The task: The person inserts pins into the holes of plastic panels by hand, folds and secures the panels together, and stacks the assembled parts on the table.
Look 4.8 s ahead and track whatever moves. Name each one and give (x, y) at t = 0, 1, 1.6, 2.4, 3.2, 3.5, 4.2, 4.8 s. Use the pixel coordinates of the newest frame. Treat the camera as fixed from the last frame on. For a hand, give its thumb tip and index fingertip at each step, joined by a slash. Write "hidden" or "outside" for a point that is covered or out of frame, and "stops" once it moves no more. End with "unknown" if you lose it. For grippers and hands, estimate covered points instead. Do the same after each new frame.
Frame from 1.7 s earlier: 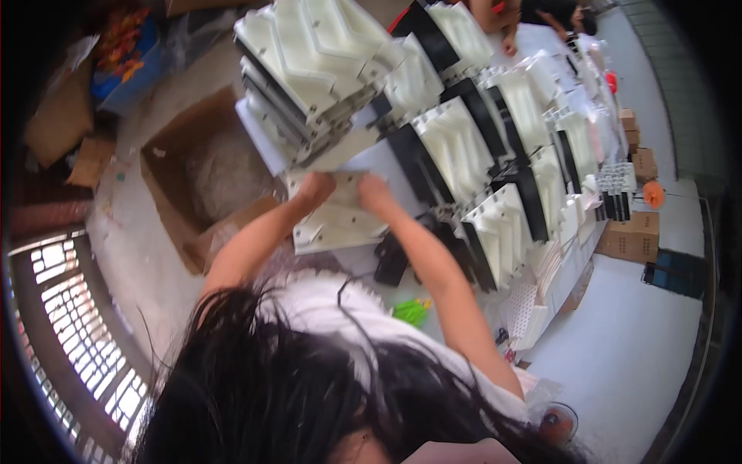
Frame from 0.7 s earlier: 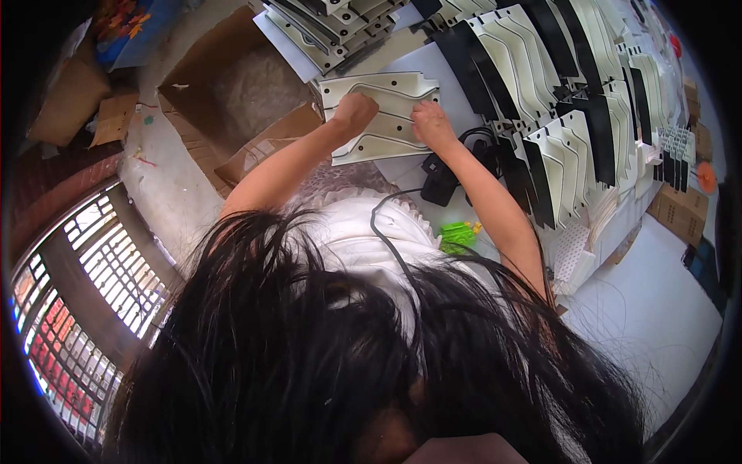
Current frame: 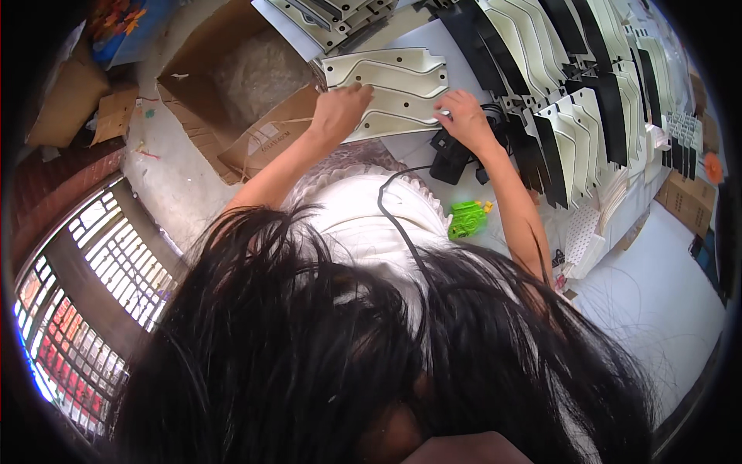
left hand: (372, 102)/(363, 93) (371, 120)/(374, 115) (376, 121)/(370, 119) (363, 91)/(359, 62) (336, 112)/(367, 82) (336, 116)/(368, 83) (330, 65)/(325, 60) (319, 66)/(319, 64)
right hand: (436, 114)/(438, 106) (421, 124)/(426, 119) (388, 68)/(375, 59) (399, 76)/(370, 62) (402, 89)/(375, 84) (403, 90)/(380, 85) (428, 53)/(422, 47) (450, 93)/(449, 84)

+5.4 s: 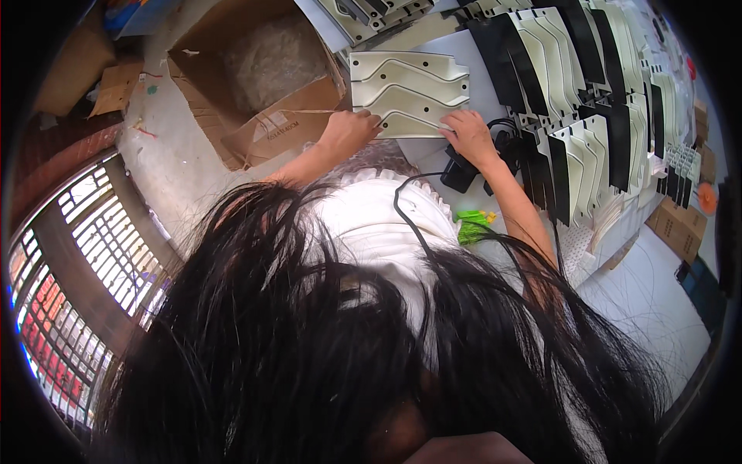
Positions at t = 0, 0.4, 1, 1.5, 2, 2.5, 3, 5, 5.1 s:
left hand: (379, 131)/(375, 123) (379, 131)/(378, 121) (374, 128)/(372, 118) (355, 119)/(353, 119) (354, 120)/(353, 119) (353, 123)/(355, 118) (352, 125)/(354, 120) (387, 118)/(387, 113) (386, 118)/(386, 113)
right hand: (443, 133)/(444, 124) (399, 145)/(389, 135) (397, 140)/(393, 134) (448, 107)/(447, 102) (434, 102)/(440, 101) (413, 95)/(415, 92) (437, 98)/(443, 91) (425, 122)/(424, 114) (430, 124)/(430, 116)

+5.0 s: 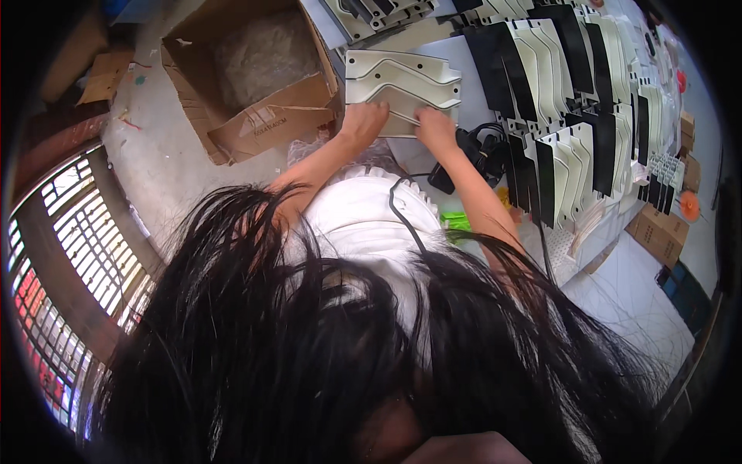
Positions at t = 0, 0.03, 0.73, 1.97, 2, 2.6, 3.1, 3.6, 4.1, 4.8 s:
cream ridged plastic panel with black edges: (401, 93) (401, 93) (415, 87) (432, 99) (434, 98) (451, 94) (471, 90) (473, 84) (426, 113) (431, 107)
left hand: (377, 117)/(377, 112) (376, 116)/(376, 112) (338, 66)/(338, 49) (410, 96)/(418, 60) (405, 102)/(416, 64) (387, 167)/(392, 139) (377, 160)/(373, 149) (380, 155)/(369, 137) (473, 13)/(476, 2) (481, 8)/(475, 3)
right hand: (414, 123)/(414, 115) (419, 124)/(420, 117) (436, 142)/(438, 135) (438, 158)/(447, 153) (439, 157)/(447, 152) (449, 153)/(450, 143) (451, 147)/(459, 141) (456, 140)/(464, 132) (441, 152)/(444, 140) (437, 151)/(446, 146)

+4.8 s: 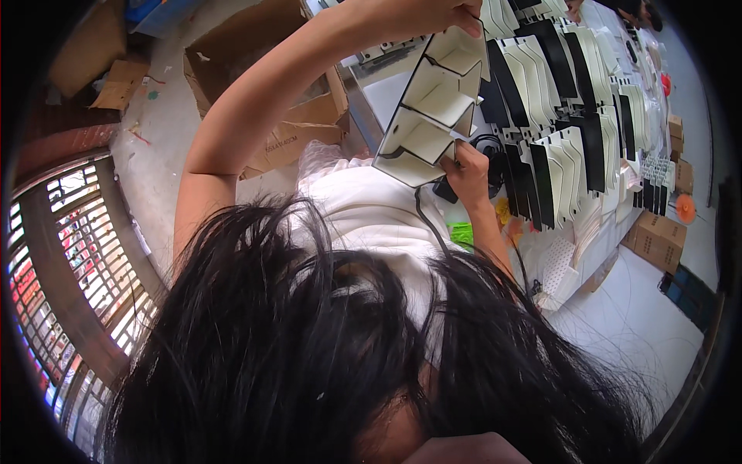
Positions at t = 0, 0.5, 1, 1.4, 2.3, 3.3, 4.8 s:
cream ridged plastic panel with black edges: (435, 107) (459, 101) (435, 95) (432, 91) (449, 76) (500, 72) (501, 88)
left hand: (469, 19)/(464, 17) (470, 41)/(460, 27) (437, 19)/(440, 21) (438, 19)/(437, 27) (449, 18)/(447, 8) (438, 52)/(428, 6) (475, 62)/(493, 55)
right hand: (440, 155)/(447, 150) (511, 132)/(507, 119) (445, 192)/(445, 180) (423, 181)/(431, 179) (426, 179)/(430, 174) (509, 88)/(521, 79) (502, 100)/(514, 83)

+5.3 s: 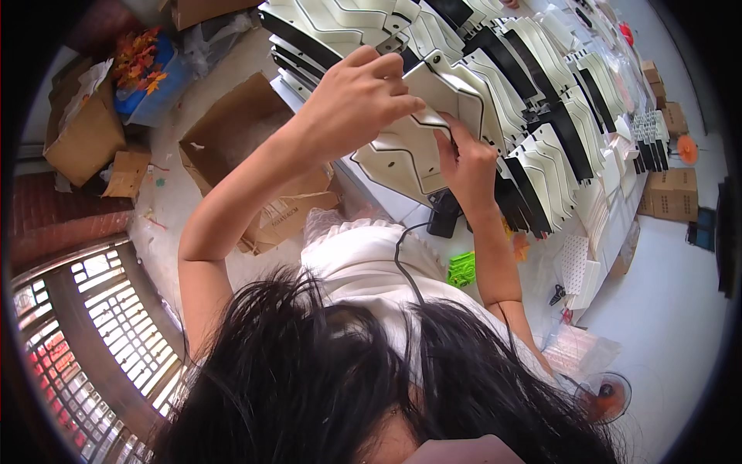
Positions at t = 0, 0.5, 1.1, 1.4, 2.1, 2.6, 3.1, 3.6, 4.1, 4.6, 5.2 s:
cream ridged plastic panel with black edges: (420, 130) (407, 138) (409, 131) (414, 121) (414, 119) (398, 124) (397, 135) (446, 85) outside (341, 1) (335, 1)
left hand: (391, 111)/(419, 103) (415, 72)/(415, 64) (394, 54)/(405, 47) (344, 118)/(348, 103) (375, 182)/(373, 174) (372, 84)/(361, 74) (401, 85)/(394, 83) (331, 110)/(348, 120) (303, 164)/(324, 170) (278, 170)/(296, 174) (290, 172)/(307, 176)
right hand: (440, 132)/(442, 113) (431, 135)/(432, 117) (429, 129)/(438, 122) (428, 121)/(440, 121) (427, 123)/(435, 118) (419, 128)/(423, 112) (421, 136)/(420, 116) (462, 62)/(474, 51) outside outside outside

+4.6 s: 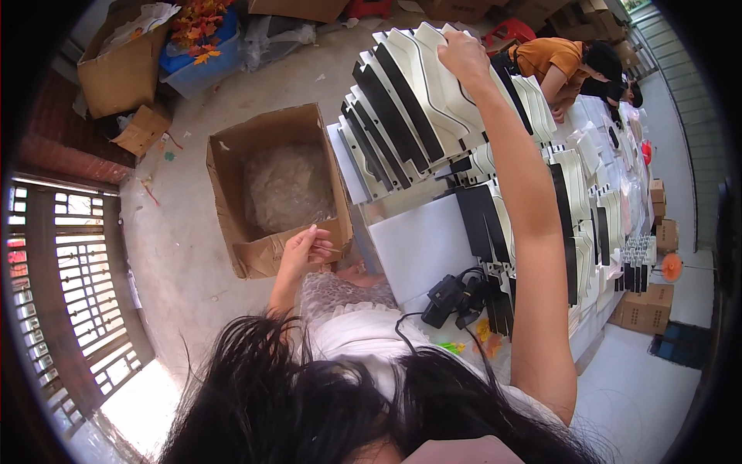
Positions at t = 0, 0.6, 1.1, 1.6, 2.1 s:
cream ridged plastic panel with black edges: (431, 84) (428, 83) (427, 88) (494, 163) (424, 253)
left hand: (312, 227)/(326, 235) (322, 233)/(335, 241) (367, 152)/(369, 123) (366, 128)/(403, 103) (365, 159)/(394, 125)
right hand: (439, 46)/(445, 40) (439, 51)/(446, 38) (444, 55)/(442, 43) (522, 148)/(527, 124) (420, 257)/(416, 255)

